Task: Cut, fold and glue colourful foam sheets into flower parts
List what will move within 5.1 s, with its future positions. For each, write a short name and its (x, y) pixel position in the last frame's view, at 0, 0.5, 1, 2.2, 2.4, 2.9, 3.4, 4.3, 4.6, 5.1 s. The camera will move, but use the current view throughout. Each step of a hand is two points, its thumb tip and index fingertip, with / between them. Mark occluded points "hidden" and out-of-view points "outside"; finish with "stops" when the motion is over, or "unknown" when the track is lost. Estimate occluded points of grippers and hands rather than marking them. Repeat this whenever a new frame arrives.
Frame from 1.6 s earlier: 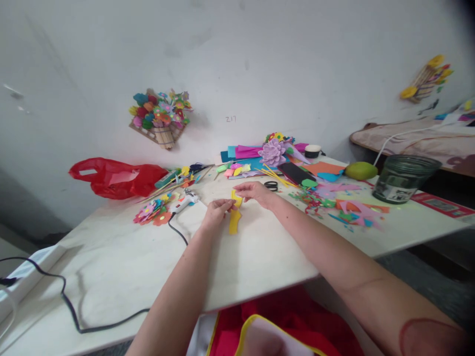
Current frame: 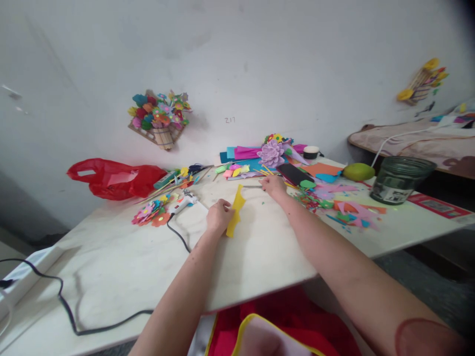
yellow foam strip: (236, 210) (233, 202) (231, 198) (218, 186) (218, 186) (212, 188) stops
black-handled scissors: (260, 187) (261, 188) (261, 189) (246, 192) (246, 193) (246, 194) (249, 197) stops
left hand: (232, 212)/(230, 208) (233, 207)/(230, 208) (229, 197)/(228, 197) (230, 191)/(229, 197) (227, 191)/(227, 195) (216, 192)/(216, 194) stops
right hand: (261, 180)/(262, 185) (268, 190)/(266, 188) (267, 191)/(264, 187) (243, 199)/(241, 190) (242, 200)/(240, 190) (240, 196)/(241, 196) (250, 200)/(247, 205) (247, 200)/(246, 208) stops

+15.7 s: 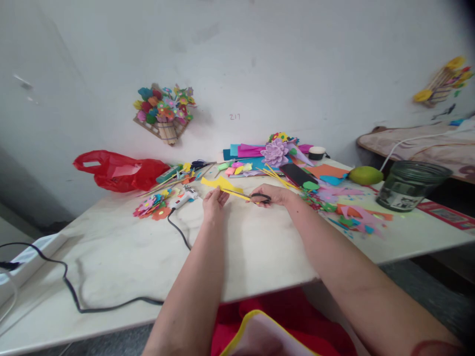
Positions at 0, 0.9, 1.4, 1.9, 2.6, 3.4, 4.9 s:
yellow foam strip: (225, 186) (228, 187) (228, 187) (229, 188) (230, 188) (233, 189) (234, 190)

